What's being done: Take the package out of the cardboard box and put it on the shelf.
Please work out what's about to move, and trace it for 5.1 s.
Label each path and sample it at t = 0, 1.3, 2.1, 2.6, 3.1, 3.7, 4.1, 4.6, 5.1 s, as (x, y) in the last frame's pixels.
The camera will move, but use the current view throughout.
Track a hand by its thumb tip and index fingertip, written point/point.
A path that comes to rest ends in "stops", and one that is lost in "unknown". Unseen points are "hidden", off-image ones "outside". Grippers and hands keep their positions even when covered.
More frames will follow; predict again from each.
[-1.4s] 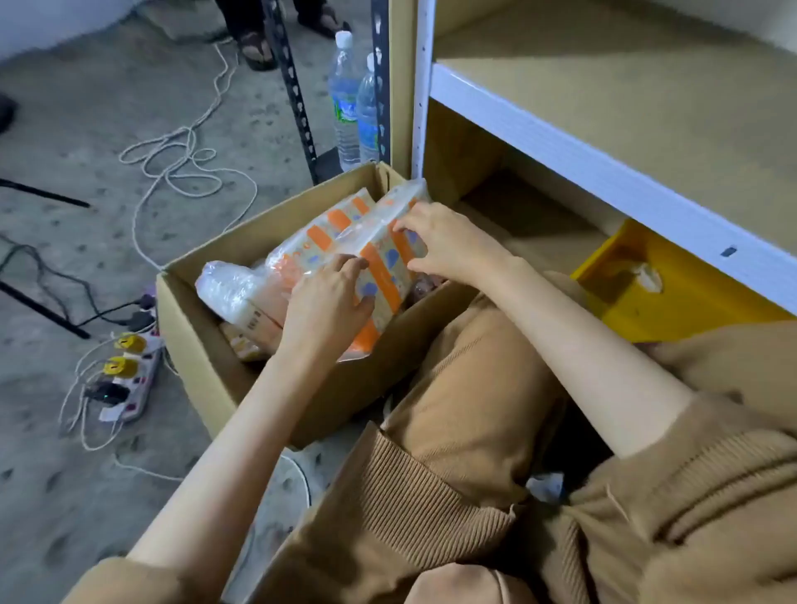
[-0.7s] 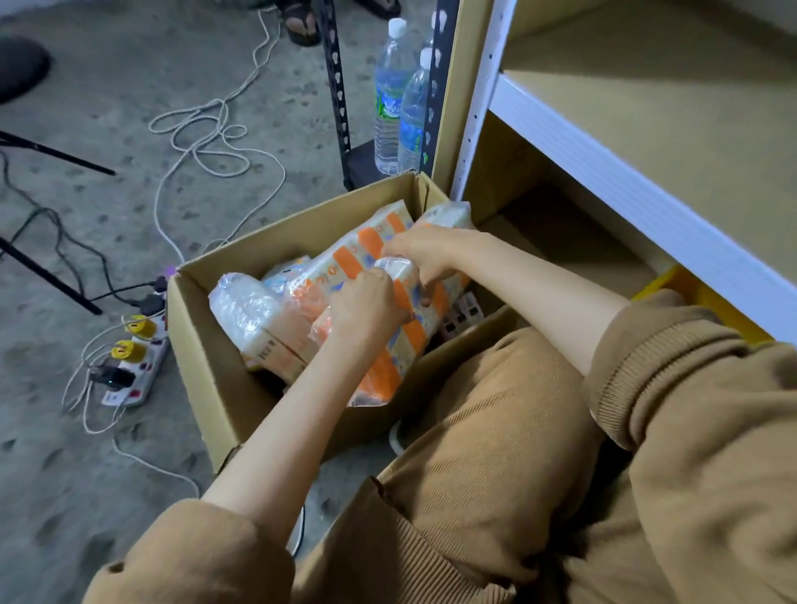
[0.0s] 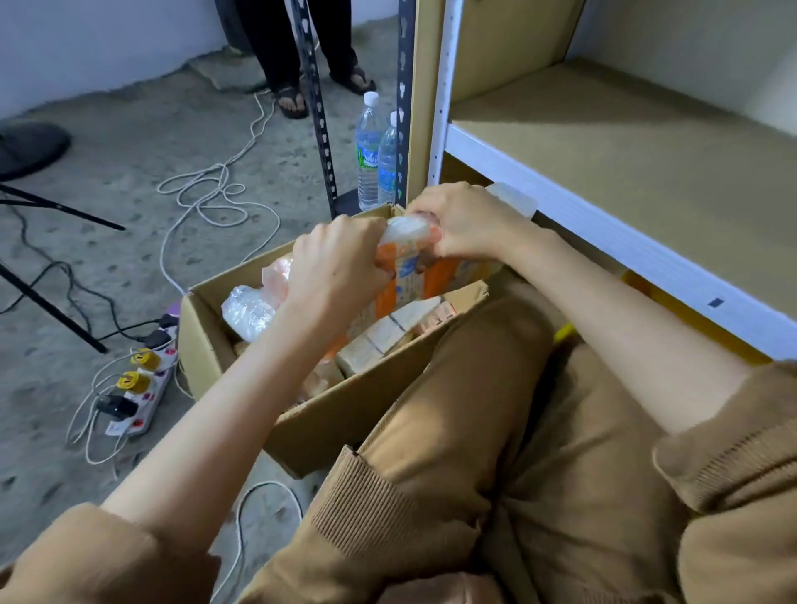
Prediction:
orange and white tissue pack: (405, 262) (624, 126) (594, 101) (555, 63) (556, 61) (549, 78) stops
orange and white tissue pack: (280, 274) (280, 274) (280, 274) (280, 274) (280, 274) (280, 274) (280, 274) (280, 274) (339, 233)
left hand: (379, 258)/(379, 235) (628, 89)/(597, 54) (574, 120)/(556, 67) (552, 89)/(532, 46) (556, 94)/(530, 40) (512, 149)/(506, 131) (411, 258)/(404, 245) (368, 312)/(356, 263) (342, 287)/(335, 241)
right hand: (415, 247)/(404, 218) (681, 99)/(702, 65) (600, 162)/(616, 164) (604, 150)/(607, 157) (601, 152)/(606, 150) (557, 179)/(559, 182) (445, 255)/(441, 238) (387, 292)/(378, 263) (375, 278)/(356, 239)

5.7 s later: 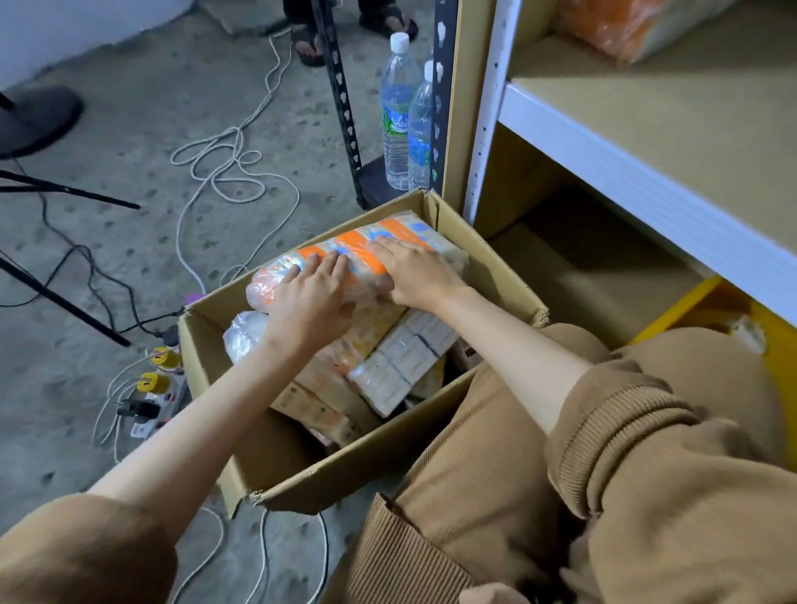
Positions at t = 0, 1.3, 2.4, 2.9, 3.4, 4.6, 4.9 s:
orange and white tissue pack: (359, 262) (780, 104) (775, 45) outside outside outside outside
left hand: (342, 300)/(337, 250) outside outside outside outside (469, 240)/(469, 226) (401, 337)/(398, 309)
right hand: (389, 278)/(368, 233) outside (742, 139)/(796, 119) (715, 99)/(776, 79) (710, 101)/(776, 77) (489, 268)/(503, 228) (419, 324)/(427, 282)

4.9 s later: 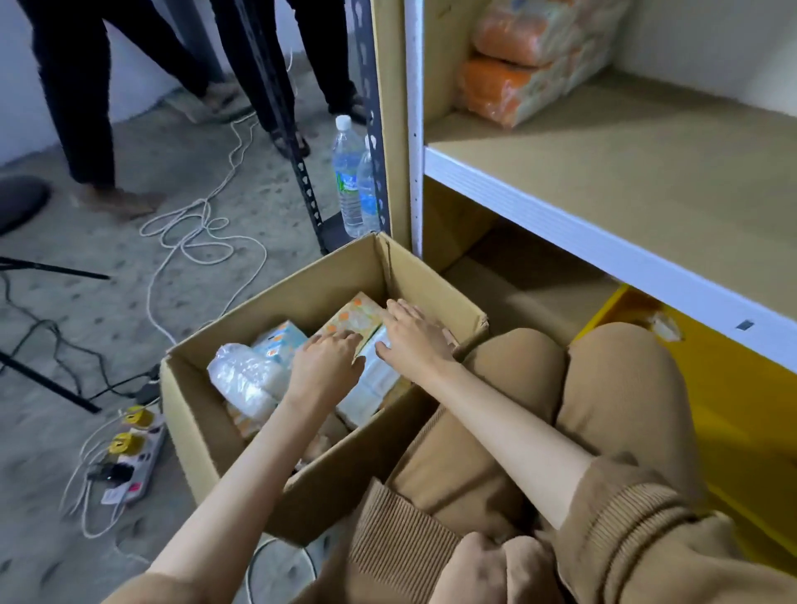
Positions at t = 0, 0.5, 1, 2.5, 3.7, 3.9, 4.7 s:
orange-striped tissue pack with white end: (261, 389) (261, 389) (240, 427) (226, 317) (587, 139) (666, 163) (654, 122)
left hand: (363, 349)/(360, 328) (343, 370)/(339, 353) (264, 425)/(262, 407) (234, 299)/(237, 264) (554, 158)/(557, 95) (630, 169)/(639, 118) (607, 153)/(611, 96)
right hand: (377, 336)/(381, 303) (357, 363)/(357, 325) (306, 402)/(309, 362) (304, 326)/(300, 307) (667, 162)/(642, 110) (750, 191)/(722, 141) (688, 169)/(728, 109)

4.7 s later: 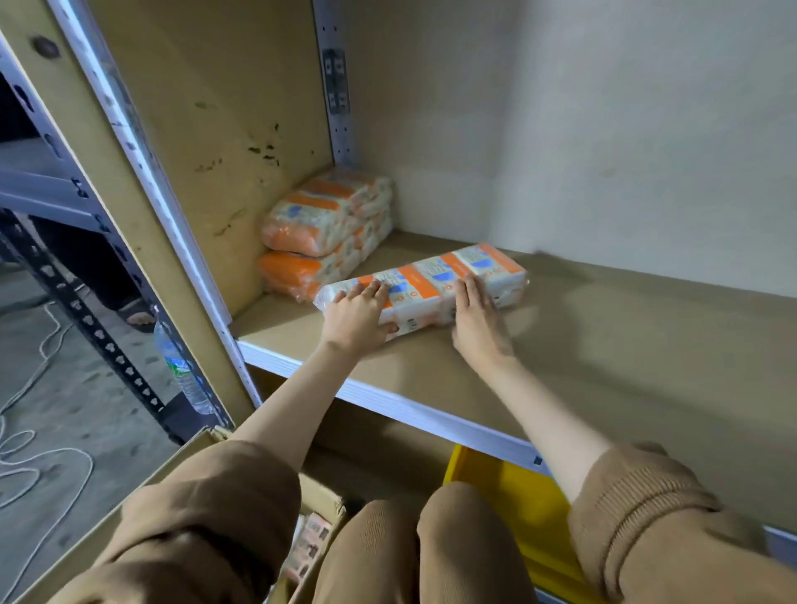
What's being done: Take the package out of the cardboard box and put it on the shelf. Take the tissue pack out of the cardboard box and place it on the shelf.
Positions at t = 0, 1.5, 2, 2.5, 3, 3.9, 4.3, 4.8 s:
orange-striped tissue pack with white end: (423, 289) (324, 170) (322, 189) stops
yellow pocket tissue multipack: (192, 576) (192, 576) (192, 576) (192, 576) (192, 576) (155, 587) (131, 598) (124, 596)
blue pocket tissue multipack: (249, 581) (249, 581) (249, 581) (249, 581) (249, 581) outside outside outside
left hand: (395, 322)/(385, 276) (341, 203)/(294, 161) (268, 290)/(261, 277) (174, 535)/(171, 522) (155, 585)/(135, 583) (148, 593)/(111, 600) outside outside
right hand: (460, 321)/(467, 274) (381, 313)/(404, 295) (335, 358)/(338, 365) (251, 519)/(248, 506) (240, 561)/(228, 553) (227, 603)/(216, 570) outside/(215, 580) outside/(213, 602)

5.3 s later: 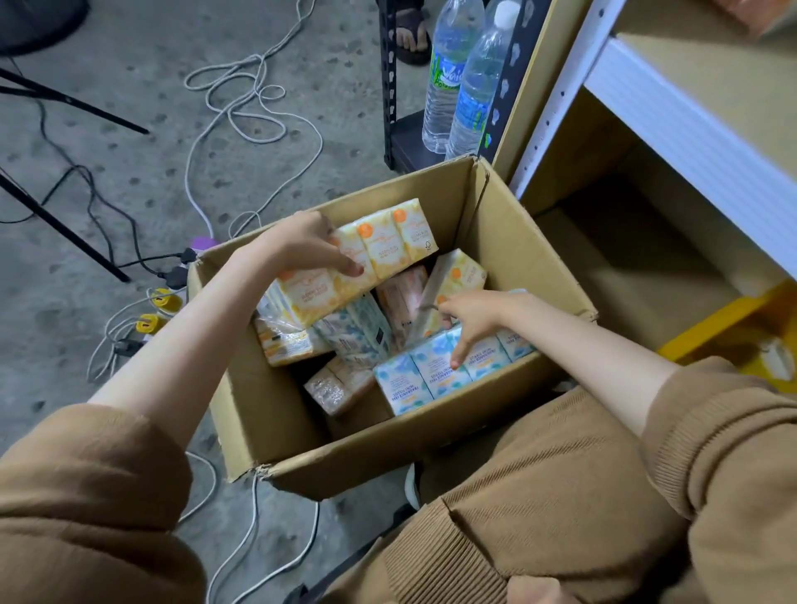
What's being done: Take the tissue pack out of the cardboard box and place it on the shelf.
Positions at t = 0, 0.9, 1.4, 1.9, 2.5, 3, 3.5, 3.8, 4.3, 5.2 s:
yellow pocket tissue multipack: (349, 262) (372, 332) (370, 327) (340, 240) (488, 80) outside outside outside outside outside
blue pocket tissue multipack: (458, 355) (445, 358) (442, 356) (510, 278) outside outside outside outside outside outside
left hand: (359, 269)/(341, 256) (402, 335)/(372, 294) (410, 329)/(388, 302) (385, 242)/(356, 231) (606, 104)/(575, 19) outside outside outside outside outside
right hand: (448, 366)/(446, 329) (443, 370)/(446, 322) (445, 370)/(443, 322) (486, 297)/(528, 268) outside outside outside outside outside unknown

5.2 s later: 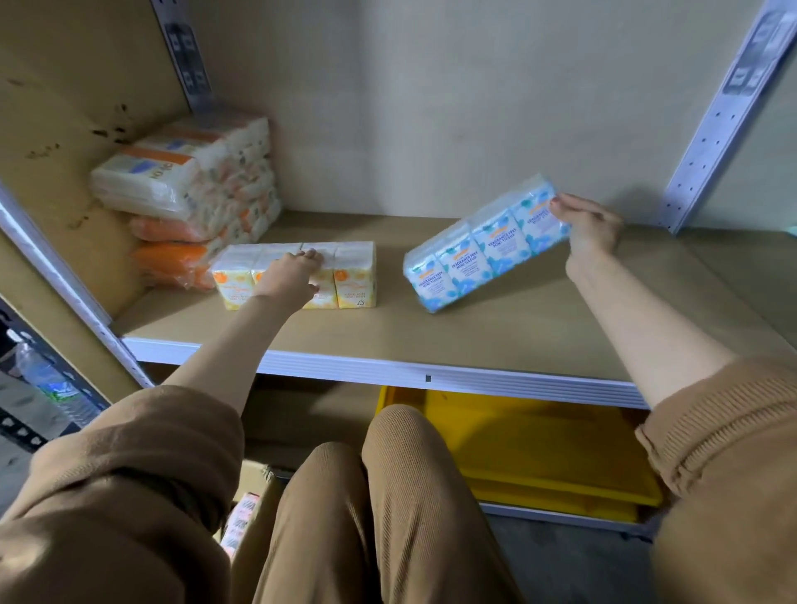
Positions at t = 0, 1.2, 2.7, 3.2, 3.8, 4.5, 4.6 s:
yellow pocket tissue multipack: (296, 274) (306, 254) (324, 208) stops
blue pocket tissue multipack: (486, 245) (450, 247) (429, 204) (428, 212) (428, 212) hidden hidden
left hand: (313, 282)/(315, 247) (302, 260)/(305, 231) (316, 220)/(322, 204) (319, 266)/(323, 247) (202, 404)/(211, 377) outside/(75, 592) outside
right hand: (542, 212)/(548, 198) (444, 254)/(450, 230) (418, 211)/(418, 196) (354, 267)/(355, 249) (240, 392)/(236, 369) (173, 540)/(169, 534) (166, 541)/(158, 541)

